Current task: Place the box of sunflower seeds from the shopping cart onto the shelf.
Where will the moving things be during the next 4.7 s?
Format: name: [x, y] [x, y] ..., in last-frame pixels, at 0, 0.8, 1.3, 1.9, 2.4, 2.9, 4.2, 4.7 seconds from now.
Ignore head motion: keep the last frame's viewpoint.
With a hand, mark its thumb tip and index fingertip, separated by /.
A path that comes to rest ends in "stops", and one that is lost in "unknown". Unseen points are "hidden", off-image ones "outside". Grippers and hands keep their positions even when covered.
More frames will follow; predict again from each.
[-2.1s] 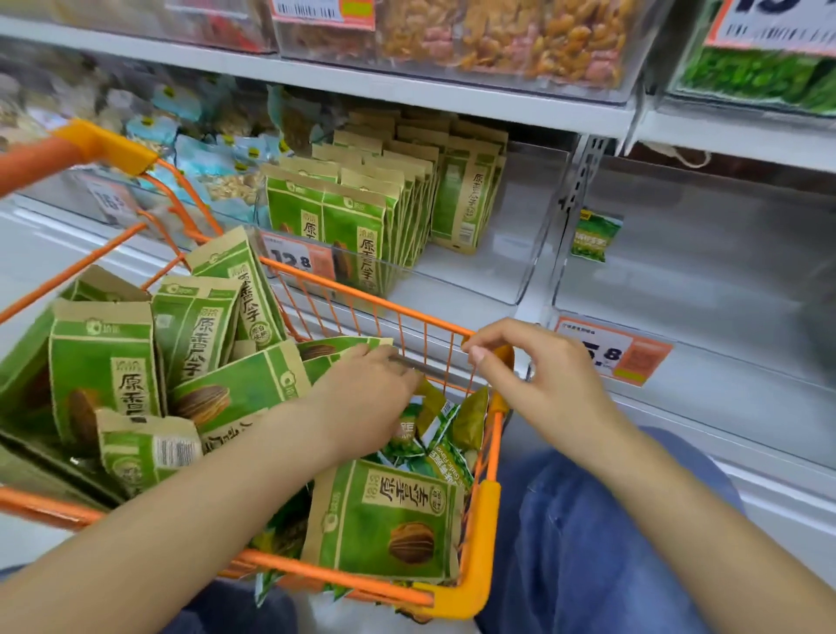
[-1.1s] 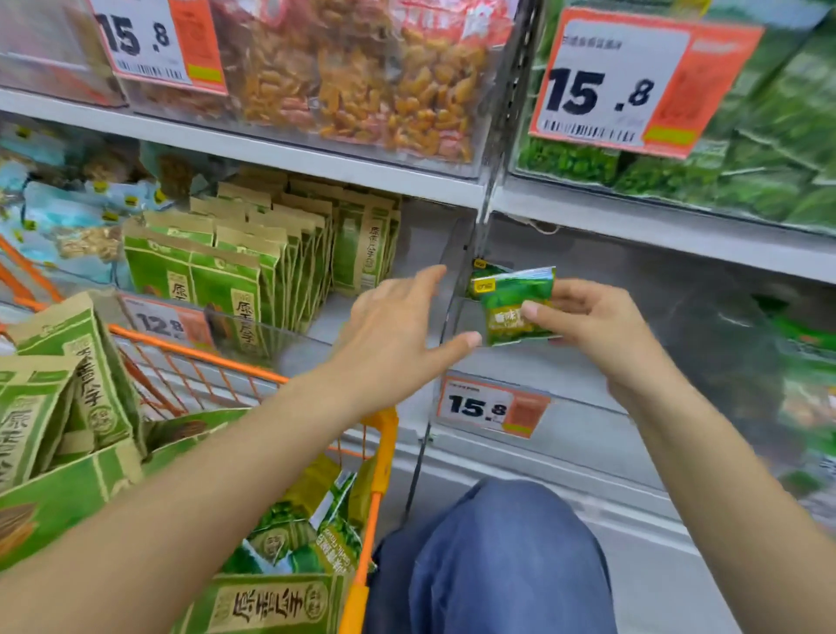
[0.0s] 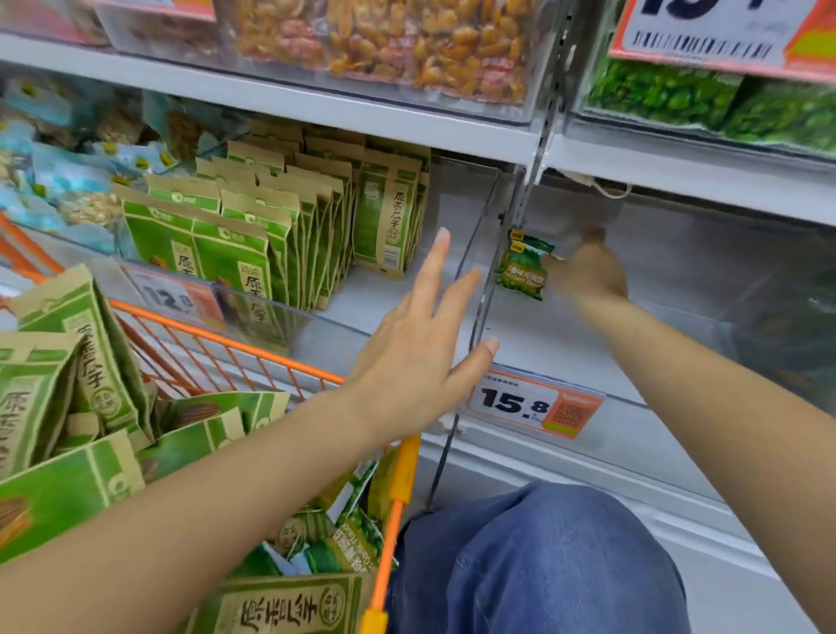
small green bag of peas: [525, 268] [510, 279] [510, 279] hidden hidden hidden hidden hidden
green sunflower seed pack: [281, 609] [289, 524] [378, 242] [387, 212] [393, 221] [317, 286] [346, 299] [347, 300]
left hand: [499, 336]/[483, 266] [260, 544]/[268, 467] [174, 344]/[191, 333] [184, 363]/[201, 337] [193, 378]/[213, 344] [130, 452]/[159, 429] [15, 310]/[53, 274] outside/[35, 256]
right hand: [545, 255]/[576, 246] [240, 558]/[248, 465] [362, 235]/[370, 229] [378, 212]/[405, 214] [373, 255]/[414, 228] [310, 234]/[336, 172] [367, 285]/[355, 288] [318, 306]/[350, 295]

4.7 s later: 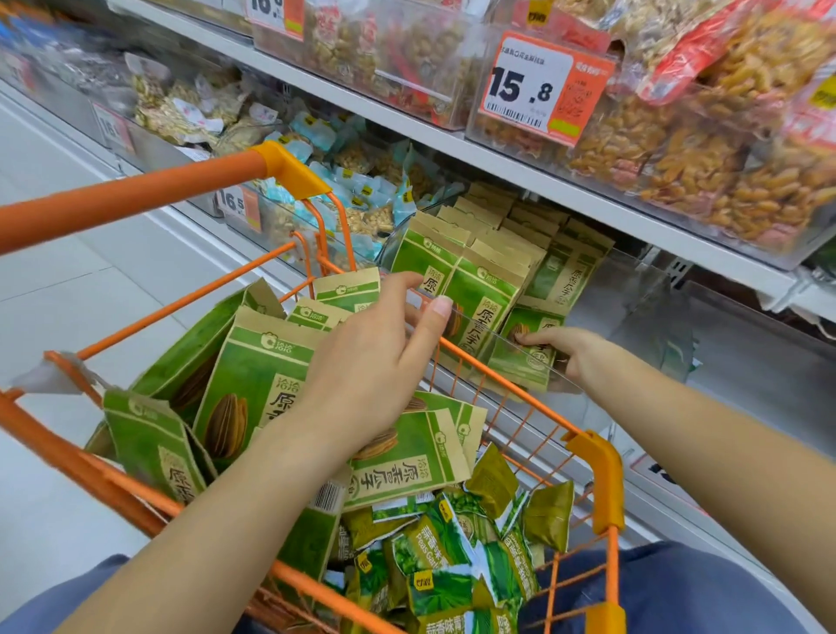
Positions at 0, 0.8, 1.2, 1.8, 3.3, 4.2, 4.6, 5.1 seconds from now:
green sunflower seed pack: [525, 345] [554, 291] [552, 296] [560, 296] stops
green sunflower seed pack: [255, 386] [255, 386] [255, 386] hidden [550, 306] [558, 336] [558, 336] hidden
green sunflower seed pack: [317, 315] [317, 315] [317, 315] [317, 315] [317, 315] [455, 361] [607, 335] [550, 315]
left hand: [446, 299]/[431, 270] [463, 322]/[445, 278] [438, 382]/[431, 357] [364, 356]/[326, 343] [406, 392]/[404, 326] [493, 290]/[482, 268] [628, 253]/[596, 270] [568, 262]/[550, 253]
right hand: [507, 344]/[521, 341] [535, 318]/[556, 317] [546, 297]/[568, 299] [464, 314]/[480, 262] [541, 304]/[568, 313] [463, 378]/[451, 356] [631, 322]/[579, 328] [668, 312]/[634, 311]

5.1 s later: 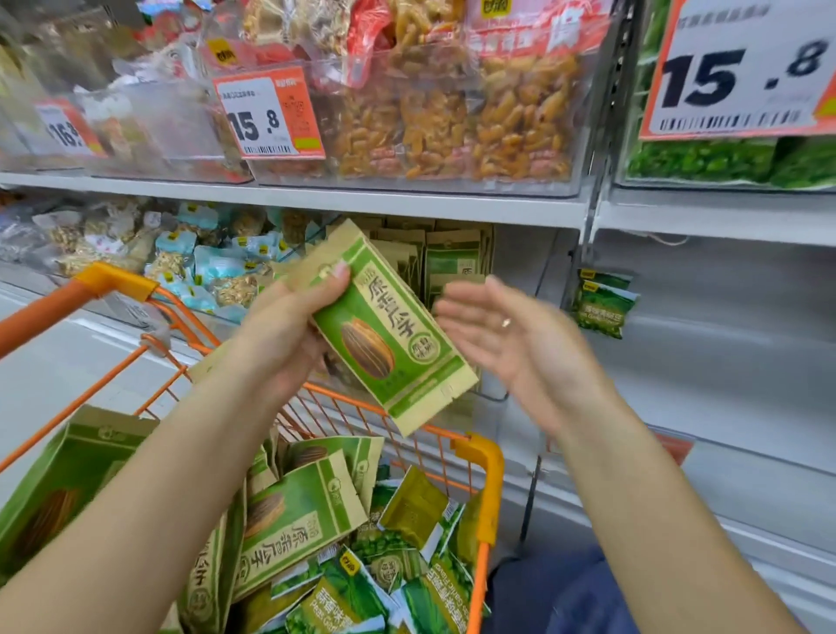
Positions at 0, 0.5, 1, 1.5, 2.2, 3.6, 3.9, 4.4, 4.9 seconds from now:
green sunflower seed pack: [385, 327] [459, 352] [484, 350] [465, 356] [444, 319] [425, 295] [434, 318] [416, 335] [416, 335]
green sunflower seed pack: [294, 523] [294, 523] [294, 523] [294, 523] [294, 523] [294, 523] [294, 523] [296, 530] [298, 456]
left hand: [354, 275]/[359, 266] [461, 304]/[441, 282] [488, 353]/[441, 274] [459, 348]/[497, 287] [448, 352]/[477, 343] [451, 334]/[475, 324] [440, 359]/[481, 329] [361, 441]/[359, 416] [339, 429]/[313, 377]
right hand: [478, 286]/[440, 299] [530, 281]/[535, 270] [521, 288]/[530, 271] [521, 294]/[528, 275] [517, 298]/[528, 273] [507, 302]/[519, 279] [504, 301]/[518, 278] [394, 373]/[381, 366] [296, 441]/[310, 398]

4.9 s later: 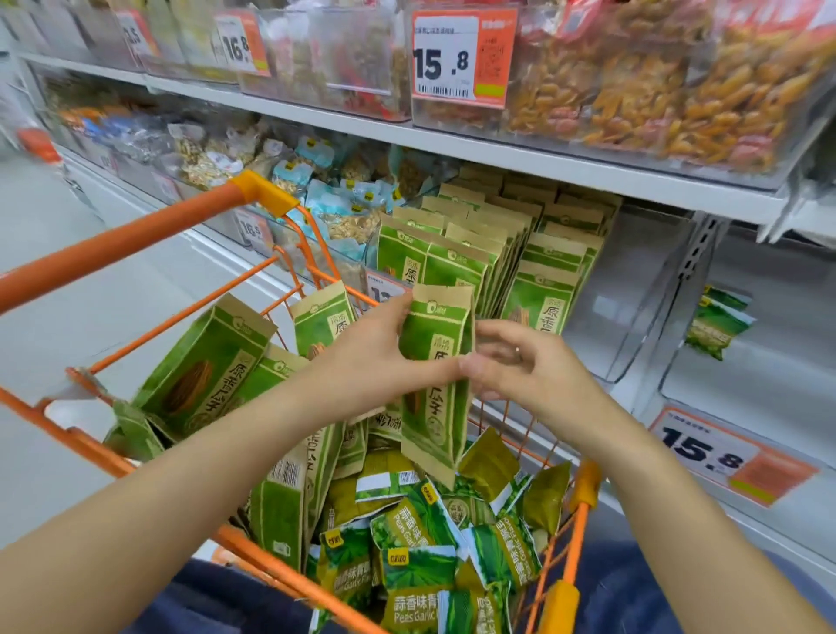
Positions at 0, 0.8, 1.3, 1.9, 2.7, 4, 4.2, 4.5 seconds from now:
green sunflower seed pack: [435, 379] [524, 314] [482, 313] [482, 313] hidden [540, 287] stops
green sunflower seed pack: [202, 369] [202, 369] [228, 361] [265, 296] [544, 295] [612, 271] hidden hidden
left hand: [476, 364]/[455, 313] [352, 302]/[356, 269] [161, 288]/[171, 305] [200, 289]/[180, 280] [432, 343]/[429, 336] [517, 271]/[570, 208] [523, 272]/[570, 207] [526, 303]/[565, 220]
right hand: [445, 363]/[448, 331] [543, 311]/[554, 290] [507, 285]/[525, 236] [345, 343]/[356, 296] [537, 301]/[555, 284] [624, 279]/[613, 293] [617, 255]/[567, 275] [591, 250]/[547, 266]

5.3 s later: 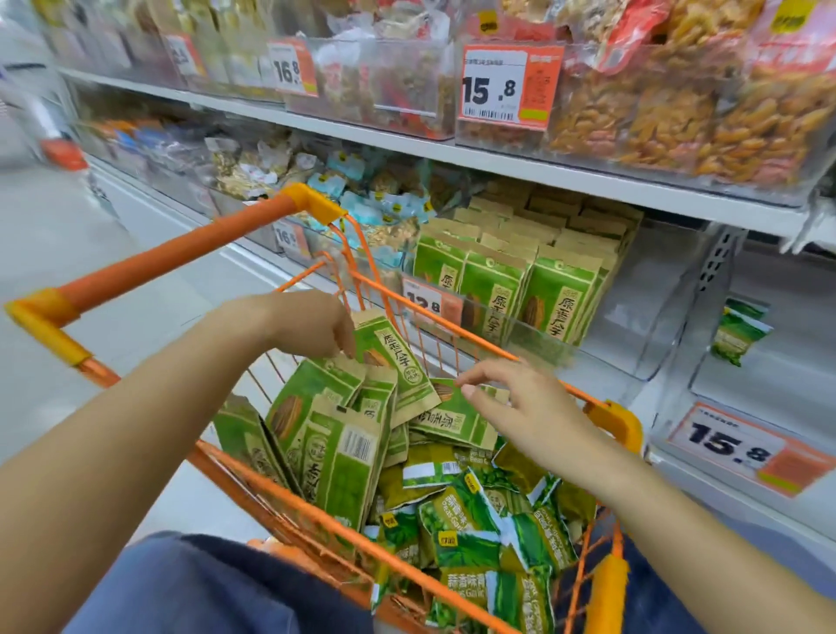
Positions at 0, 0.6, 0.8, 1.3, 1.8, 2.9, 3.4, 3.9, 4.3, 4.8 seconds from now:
green sunflower seed pack: [340, 460] [384, 388] [442, 304] [540, 377] [562, 287] [552, 307] [552, 307] hidden hidden hidden
green sunflower seed pack: [248, 442] [248, 442] [248, 442] [248, 442] [248, 442] [271, 419] [479, 340] [556, 302] [556, 311] [541, 325]
left hand: [332, 347]/[346, 355] [379, 303]/[370, 321] [401, 243]/[413, 243] [491, 442]/[519, 434] [437, 338]/[475, 322] [308, 358]/[297, 363] [463, 322]/[467, 288] [521, 274]/[524, 242] [516, 290]/[526, 255] [475, 283]/[483, 249]
right hand: [461, 381]/[448, 382] [449, 350]/[429, 356] [534, 310]/[499, 343] [552, 352]/[529, 337] [563, 283]/[575, 263] [385, 368]/[383, 343] [468, 364]/[471, 346] [567, 293]/[575, 313] [564, 319]/[582, 344] [557, 328]/[577, 350]

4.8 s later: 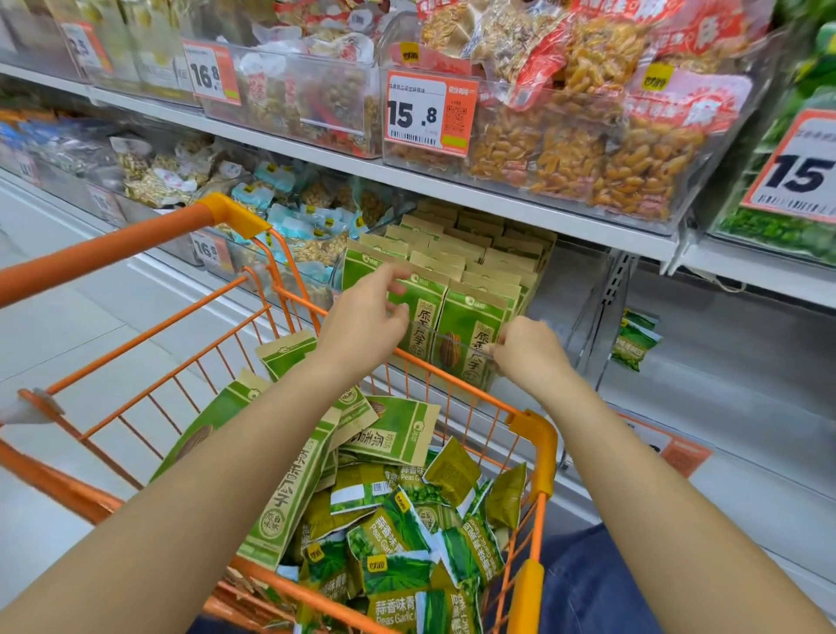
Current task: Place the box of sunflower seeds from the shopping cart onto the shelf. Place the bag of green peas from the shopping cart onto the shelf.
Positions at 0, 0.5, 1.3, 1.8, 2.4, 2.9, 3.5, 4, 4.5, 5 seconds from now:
small green bag of peas: [388, 529] [388, 529] [388, 529] [384, 539] [587, 422] [686, 351] [630, 353] [627, 343] [638, 357] [638, 357]
left hand: [404, 300]/[411, 267] [393, 314]/[396, 287] [389, 322]/[394, 298] [413, 520]/[399, 486] [572, 386]/[556, 383] [633, 393]/[613, 327] [633, 393]/[615, 339] [632, 395]/[615, 339] [614, 388]/[606, 319] [487, 546]/[433, 536]
right hand: [483, 343]/[502, 363] [461, 315]/[493, 329] [547, 271]/[508, 291] [473, 368]/[469, 341] [571, 414]/[565, 409] [674, 345]/[676, 337] [616, 358]/[642, 363] [628, 347]/[652, 335] [650, 335]/[655, 318] [521, 444]/[504, 442]

